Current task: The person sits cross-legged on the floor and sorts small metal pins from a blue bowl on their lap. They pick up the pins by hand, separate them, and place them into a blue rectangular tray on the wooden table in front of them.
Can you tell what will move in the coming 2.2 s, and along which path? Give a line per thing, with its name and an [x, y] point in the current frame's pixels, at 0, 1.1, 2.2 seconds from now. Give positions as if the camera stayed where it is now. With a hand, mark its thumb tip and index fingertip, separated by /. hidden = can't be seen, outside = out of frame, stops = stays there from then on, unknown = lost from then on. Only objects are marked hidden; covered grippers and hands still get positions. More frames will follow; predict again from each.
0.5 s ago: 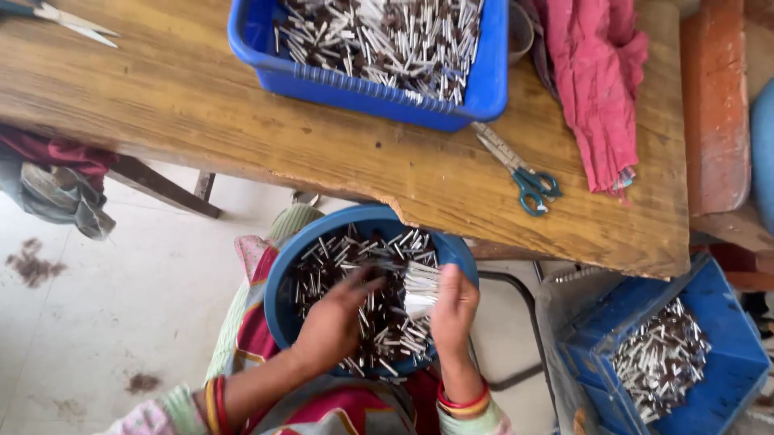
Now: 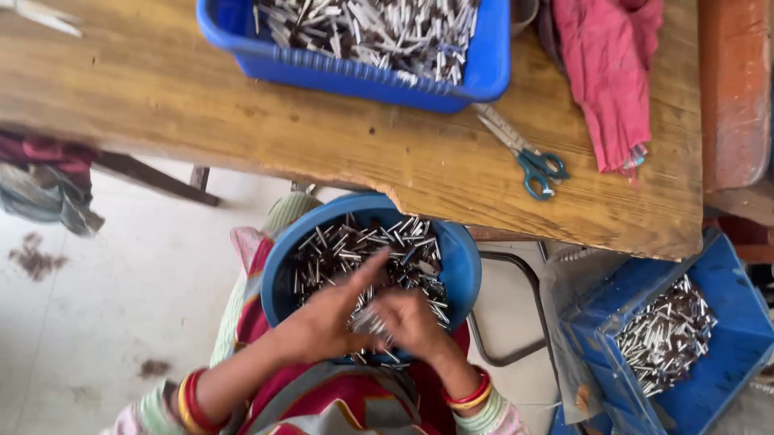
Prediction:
bundle of small metal pins: [370, 321] [354, 339] [355, 335]
left hand: [381, 344]/[384, 253] [370, 319]/[381, 282] [365, 316]/[372, 292]
right hand: [374, 308]/[375, 312] [344, 345]/[334, 288] [333, 345]/[329, 293]

